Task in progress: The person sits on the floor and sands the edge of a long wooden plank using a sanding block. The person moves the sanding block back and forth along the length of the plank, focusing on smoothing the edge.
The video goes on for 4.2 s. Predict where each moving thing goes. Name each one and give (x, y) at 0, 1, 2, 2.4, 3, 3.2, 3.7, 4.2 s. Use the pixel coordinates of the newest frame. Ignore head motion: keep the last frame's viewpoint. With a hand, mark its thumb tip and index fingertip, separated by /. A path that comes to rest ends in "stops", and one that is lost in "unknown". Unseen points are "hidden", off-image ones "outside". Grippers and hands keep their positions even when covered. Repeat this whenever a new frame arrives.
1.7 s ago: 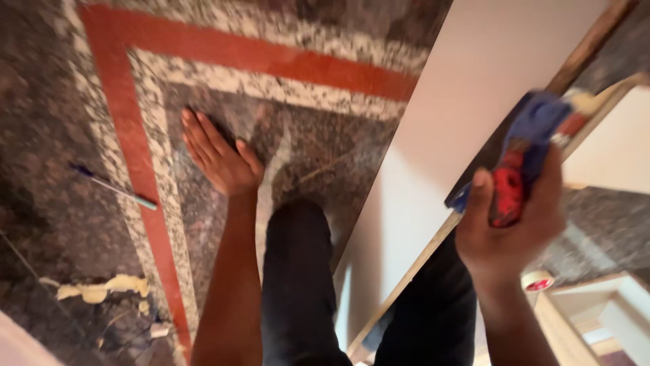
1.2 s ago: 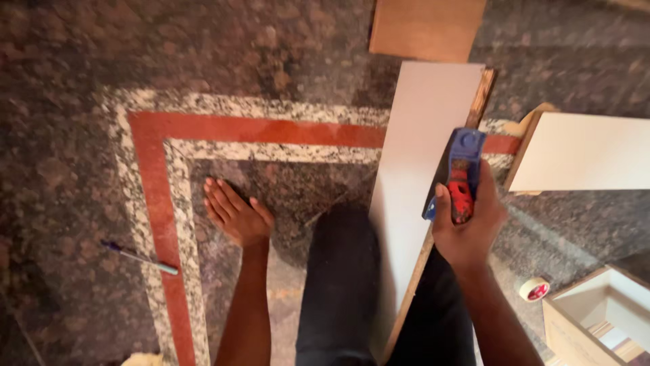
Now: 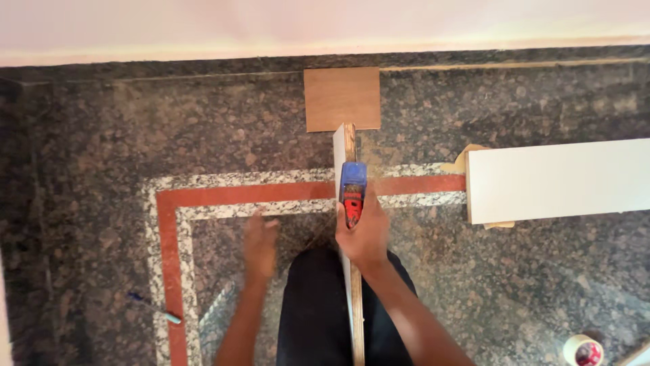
blue and red hand plane (sanding tool): (352, 193) (347, 156) (356, 219) (352, 189) (352, 192) (356, 228) (354, 237) (350, 168)
left hand: (273, 226)/(261, 212) (344, 137)/(344, 130) (350, 200)/(332, 187) (351, 169)/(333, 146) (350, 169)/(327, 149) (350, 203)/(332, 186) (346, 211)/(331, 195) (344, 152)/(329, 134)
right hand: (341, 205)/(368, 180) (333, 174)/(356, 147) (337, 236)/(366, 197) (335, 208)/(360, 172) (337, 211)/(356, 180) (341, 243)/(368, 206) (341, 250)/(368, 216) (335, 194)/(355, 164)

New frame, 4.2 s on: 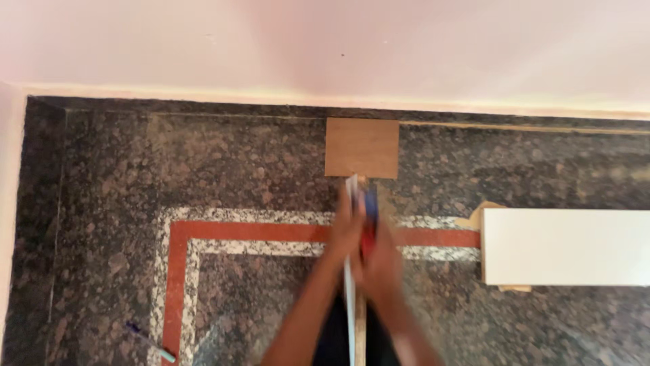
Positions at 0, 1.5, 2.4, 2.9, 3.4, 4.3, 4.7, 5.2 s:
blue and red hand plane (sanding tool): (369, 221) (368, 295) (372, 163) (374, 241) (371, 303) (370, 189) (370, 309) (373, 210)
left hand: (364, 204)/(349, 182) (359, 264)/(347, 247) (361, 150)/(345, 141) (365, 213)/(348, 197) (361, 275)/(348, 252) (363, 169)/(346, 155) (360, 283)/(345, 256) (361, 185)/(345, 170)
right hand: (352, 246)/(374, 217) (356, 290)/(384, 261) (356, 179)/(378, 169) (355, 261)/(380, 229) (359, 313)/(385, 279) (358, 206)/(373, 188) (356, 318)/(381, 285) (357, 225)/(380, 199)

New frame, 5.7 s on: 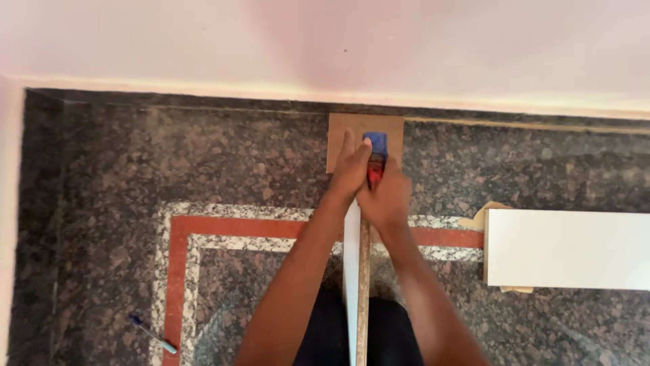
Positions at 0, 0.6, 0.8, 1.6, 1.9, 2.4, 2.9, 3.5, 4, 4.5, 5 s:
blue and red hand plane (sanding tool): (376, 162) (376, 192) (373, 193) (371, 269) (372, 225) (367, 310) (367, 267) (366, 243) (363, 156) (368, 218) (354, 362)
left hand: (368, 142)/(349, 132) (369, 173)/(348, 157) (366, 183)/(353, 164) (365, 247)/(347, 221) (364, 206)/(349, 189) (358, 286)/(348, 262) (359, 243)/(346, 222) (361, 218)/(345, 191) (357, 133)/(342, 123) (364, 199)/(345, 182) (349, 335)/(345, 303)
right hand: (360, 172)/(378, 164) (361, 209)/(379, 186) (359, 213)/(374, 195) (354, 290)/(376, 259) (358, 248)/(377, 222) (357, 296)/(377, 277) (355, 283)/(373, 258) (350, 264)/(373, 239) (351, 172)/(369, 165) (351, 239)/(381, 210) (353, 332)/(373, 308)

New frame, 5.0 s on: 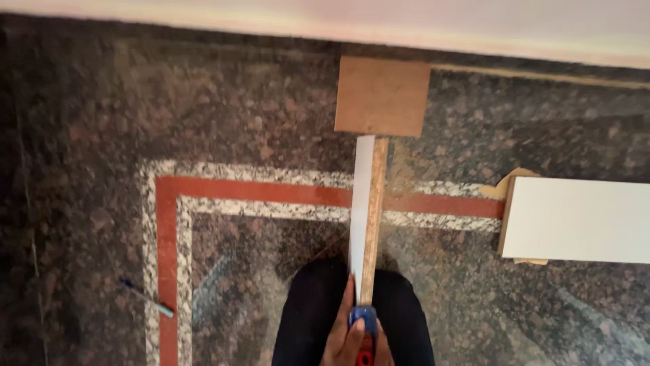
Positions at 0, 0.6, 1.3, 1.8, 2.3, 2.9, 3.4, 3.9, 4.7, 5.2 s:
blue and red hand plane (sanding tool): (364, 339) (374, 287) (381, 238) (386, 136) (369, 299) (372, 312) (389, 166) (392, 148) (393, 139) (382, 200)
left hand: (360, 311)/(354, 273) (372, 260)/(357, 227) (376, 214)/(359, 181) (381, 110)/(370, 87) (360, 274)/(349, 242) (363, 284)/(354, 249) (380, 145)/(363, 125) (384, 126)/(369, 109) (389, 109)/(355, 89) (375, 171)/(357, 150)
right hand: (364, 307)/(388, 283) (361, 291)/(384, 264) (361, 258)/(387, 228) (366, 155)/(391, 132) (362, 286)/(393, 259) (361, 304)/(390, 275) (374, 195)/(394, 169) (373, 177)/(398, 149) (375, 160)/(397, 137) (364, 224)/(385, 196)

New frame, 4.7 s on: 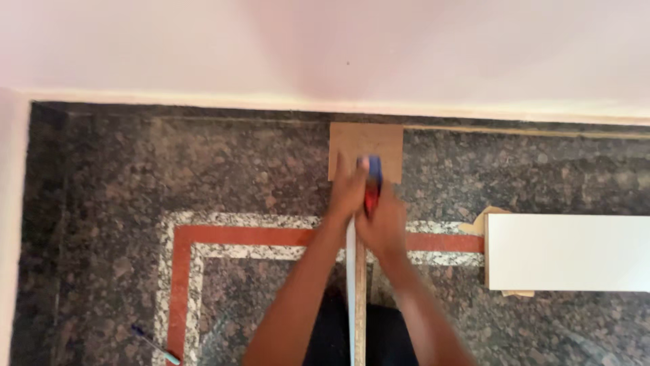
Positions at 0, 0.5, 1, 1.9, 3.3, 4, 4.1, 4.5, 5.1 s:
blue and red hand plane (sanding tool): (372, 184) (369, 235) (364, 327) (366, 301) (358, 358) outside (361, 355) (363, 220) (369, 221)
left hand: (367, 162)/(341, 149) (362, 211)/(347, 196) (353, 296)/(345, 272) (357, 272)/(344, 247) (352, 335)/(343, 305) (354, 350)/(345, 320) (352, 329)/(344, 300) (356, 197)/(361, 192) (362, 194)/(347, 180)
right hand: (358, 200)/(374, 181) (355, 255)/(371, 230) (359, 323)/(384, 294) (352, 322)/(379, 284) outside/(377, 335) outside/(376, 353) outside/(373, 335) (351, 244)/(368, 218) (355, 240)/(372, 219)

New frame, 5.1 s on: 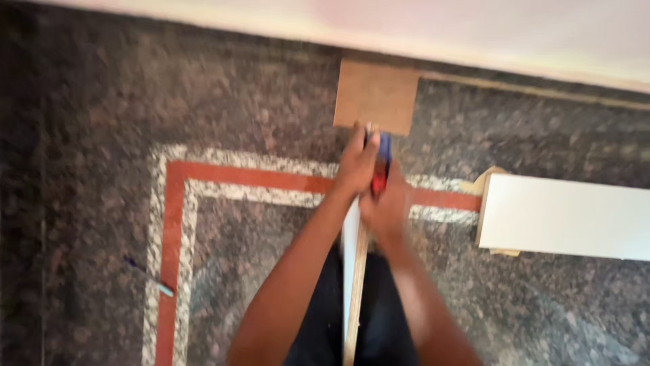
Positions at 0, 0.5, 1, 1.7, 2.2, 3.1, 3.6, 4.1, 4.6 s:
blue and red hand plane (sanding tool): (381, 165) (365, 324) (373, 256) (376, 203) (374, 219) (380, 149) (366, 269) (370, 241) (383, 137)
left hand: (377, 136)/(360, 122) (359, 301)/(344, 270) (369, 230)/(354, 203) (371, 178)/(357, 156) (371, 189)/(354, 164) (379, 116)/(364, 105) (358, 243)/(347, 216) (366, 208)/(351, 184) (380, 106)/(365, 95)
right hand: (366, 181)/(385, 161) (349, 335)/(378, 307) (357, 277)/(384, 247) (363, 226)/(378, 207) (360, 233)/(383, 211) (367, 163)/(386, 145) (349, 284)/(379, 254) (352, 256)/(378, 228) (370, 152)/(384, 138)

